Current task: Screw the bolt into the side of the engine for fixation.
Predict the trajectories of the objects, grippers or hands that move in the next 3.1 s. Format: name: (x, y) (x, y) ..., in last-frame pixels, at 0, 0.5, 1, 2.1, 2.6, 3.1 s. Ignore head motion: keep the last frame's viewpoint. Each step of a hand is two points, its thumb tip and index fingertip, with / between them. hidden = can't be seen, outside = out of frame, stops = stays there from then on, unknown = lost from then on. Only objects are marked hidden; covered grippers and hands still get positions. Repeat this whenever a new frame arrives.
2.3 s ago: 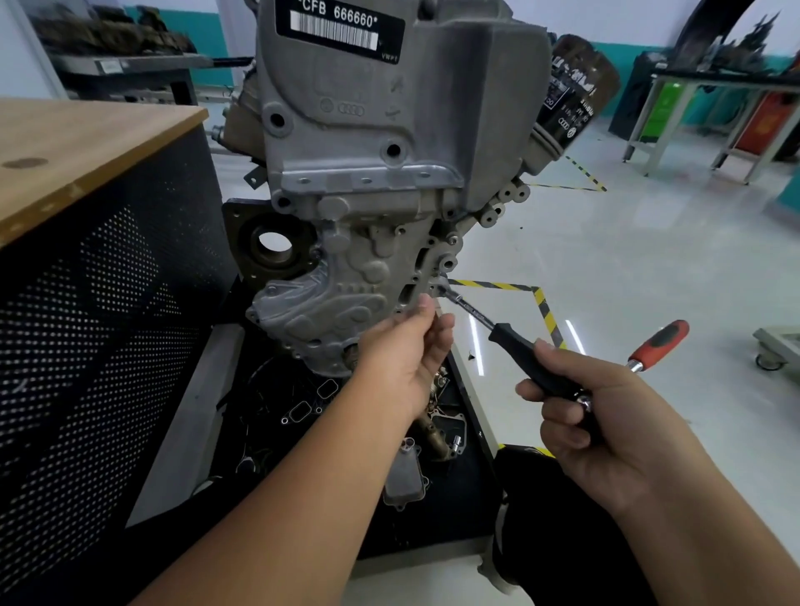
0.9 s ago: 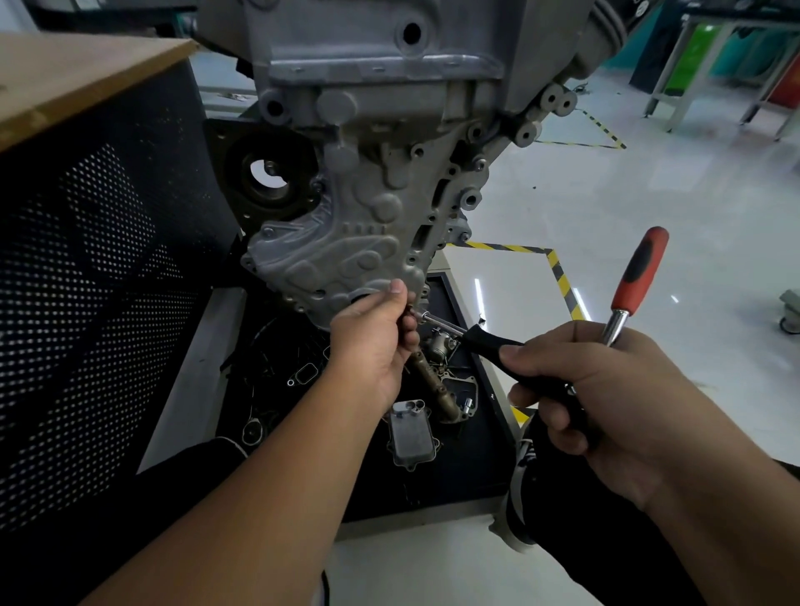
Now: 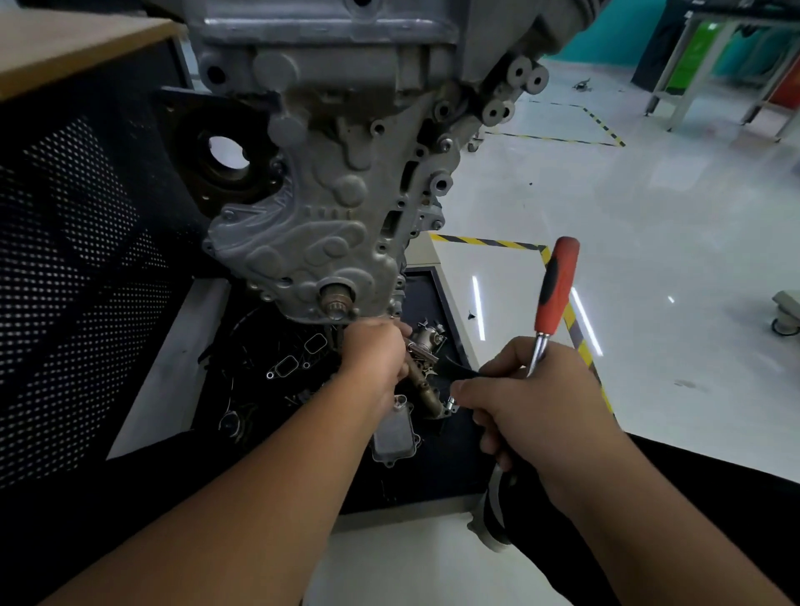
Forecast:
red-handled ratchet wrench with black socket driver: (540, 344) (501, 381) (503, 387) (481, 403) (485, 380) (469, 368)
left hand: (383, 347)/(409, 336) (405, 304)/(425, 309) (412, 296)/(415, 288) (412, 294)/(412, 293) unknown
right hand: (454, 389)/(484, 386) (425, 379)/(449, 375) (436, 371)/(462, 367) unknown

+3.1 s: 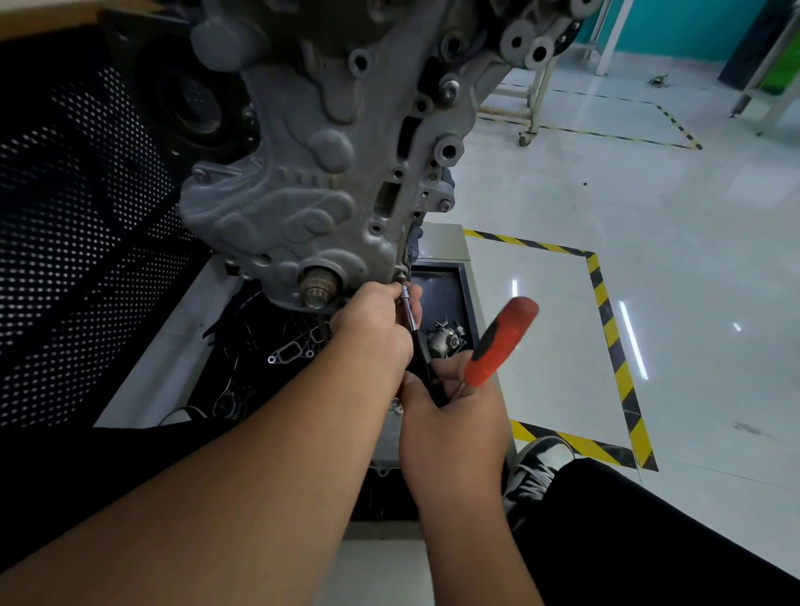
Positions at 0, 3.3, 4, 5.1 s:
red-handled ratchet wrench with black socket driver: (468, 384) (461, 401) (415, 410) (433, 442)
left hand: (401, 291)/(408, 290) (399, 298)/(411, 299) (393, 342)/(404, 364) (409, 347)/(412, 347)
right hand: (404, 373)/(420, 360) (404, 373)/(422, 351) (396, 377)/(388, 392) (398, 403)/(395, 385)

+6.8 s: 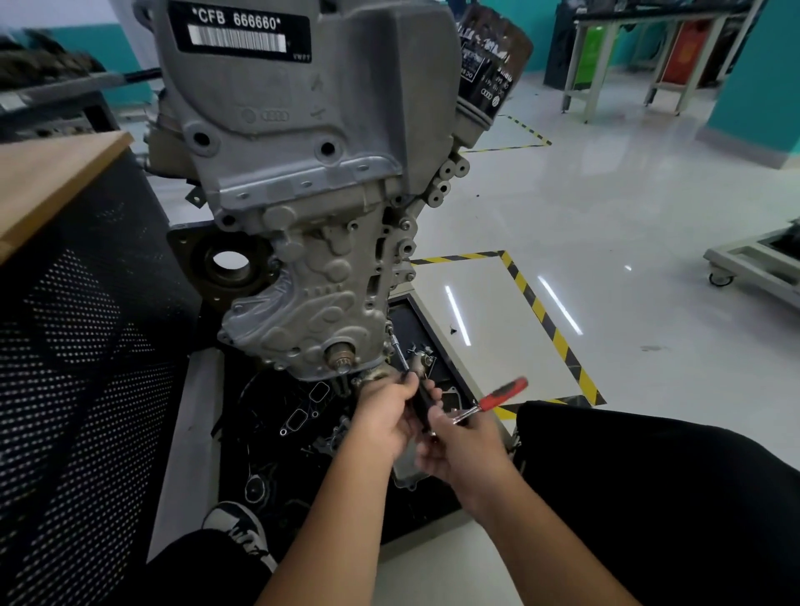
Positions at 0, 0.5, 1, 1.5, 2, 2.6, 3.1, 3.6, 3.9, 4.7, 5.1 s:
red-handled ratchet wrench with black socket driver: (468, 412) (462, 400) (469, 398) (444, 419) (472, 392) (459, 391) (480, 410) (455, 421) (478, 410) (477, 407) (469, 411)
left hand: (415, 380)/(426, 380) (428, 374)/(437, 382) (430, 371)/(438, 378) (425, 368)/(445, 379) (429, 374)/(440, 375) (431, 372)/(438, 370) (435, 376)/(435, 377) (428, 370)/(435, 370) (432, 373)/(435, 373) (431, 374)/(437, 372) (427, 376)/(434, 377)
right hand: (429, 410)/(426, 414) (434, 415)/(441, 401) (440, 403)/(444, 406) (437, 400)/(422, 399) (441, 403)/(446, 387) (447, 406)/(462, 403) (460, 403)/(456, 411) (458, 401)/(453, 415) (444, 404)/(447, 406) (452, 397)/(449, 404) (432, 406)/(431, 406)

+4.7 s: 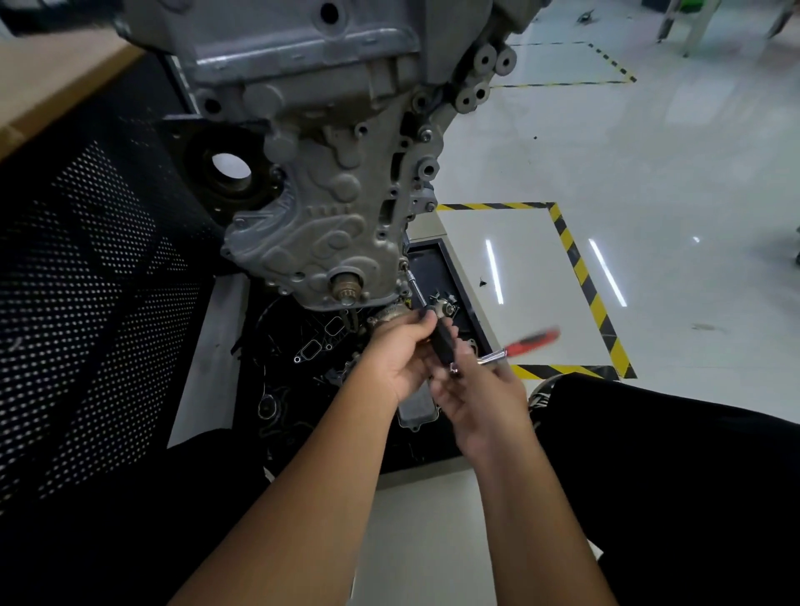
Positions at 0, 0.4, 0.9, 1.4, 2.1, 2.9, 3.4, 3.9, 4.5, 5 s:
red-handled ratchet wrench with black socket driver: (485, 359) (475, 362) (448, 359) (449, 359) (462, 362) (485, 372) (518, 339) (524, 334) (542, 294) (540, 308)
left hand: (440, 319)/(447, 316) (435, 320)/(442, 322) (432, 322)/(435, 318) (424, 325)/(432, 322) (430, 319)/(434, 321) (420, 269)/(425, 253) (442, 214)/(445, 218) (433, 204)/(438, 213) (442, 204)/(439, 214) (442, 209)/(444, 221)
right hand: (458, 345)/(454, 352) (434, 351)/(434, 351) (419, 364)/(430, 350) (422, 366)/(427, 356) (430, 357)/(427, 356) (443, 366)/(437, 361) (473, 331)/(472, 327) (479, 326)/(479, 317) (488, 305)/(494, 306) (477, 313)/(487, 314)

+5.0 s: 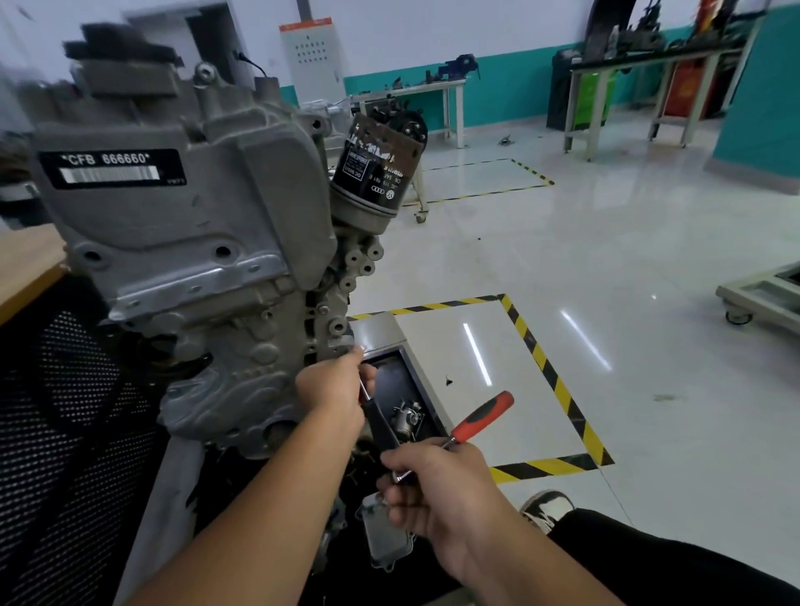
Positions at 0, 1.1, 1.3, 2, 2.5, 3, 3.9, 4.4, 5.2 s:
red-handled ratchet wrench with black socket driver: (450, 441) (435, 430) (435, 430) (380, 444) (437, 424) (450, 447) (410, 453) (388, 455) (445, 440)
left hand: (362, 350)/(363, 363) (352, 347)/(361, 359) (354, 347)/(360, 363) (351, 349)/(357, 359) (357, 348)/(363, 357) (368, 395)/(389, 394) (379, 409)/(381, 411) (370, 408)/(381, 420) (383, 414)/(404, 417)
right hand: (379, 465)/(391, 462) (383, 464)/(399, 461) (379, 464)/(399, 459) (386, 451)/(388, 441) (389, 454)/(410, 447) (367, 438)/(373, 438) (365, 467)/(379, 454) (339, 479)/(355, 426) (408, 430)/(398, 428)

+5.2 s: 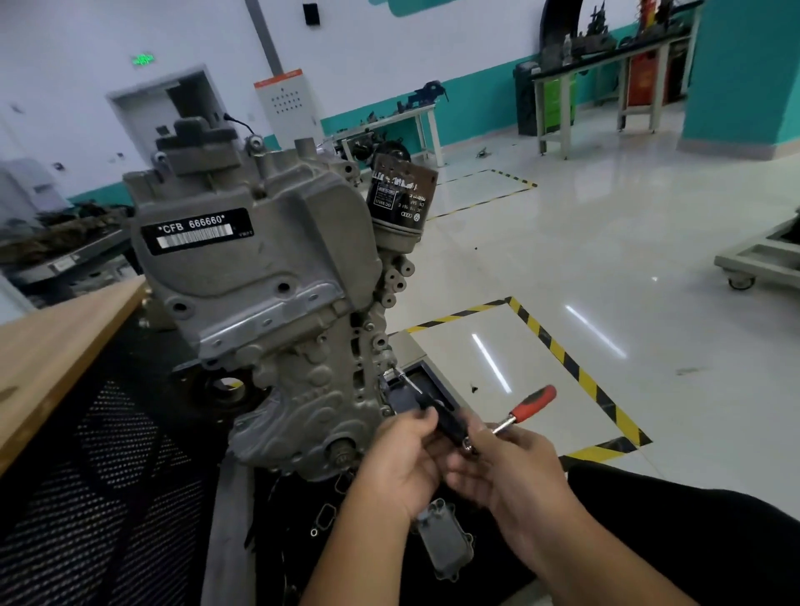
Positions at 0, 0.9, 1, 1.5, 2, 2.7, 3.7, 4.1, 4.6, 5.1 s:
red-handled ratchet wrench with black socket driver: (500, 425) (491, 440) (466, 428) (444, 439) (483, 453) (464, 425) (486, 449) (494, 435) (468, 430) (480, 439)
left hand: (438, 412)/(457, 413) (436, 412)/(447, 417) (440, 419)/(449, 423) (439, 421)/(444, 425) (433, 413)/(444, 421) (436, 408)/(444, 420) (434, 418)/(446, 425) (439, 413)/(451, 426) (441, 408)/(447, 419) (440, 408)/(447, 420)
right hand: (467, 420)/(457, 421) (444, 430)/(441, 435) (443, 441)/(459, 430) (427, 441)/(440, 430) (441, 446)/(442, 447) (440, 443)/(453, 441) (441, 447)/(435, 451) (449, 446)/(452, 444) (444, 439)/(452, 425) (445, 439)/(451, 437)

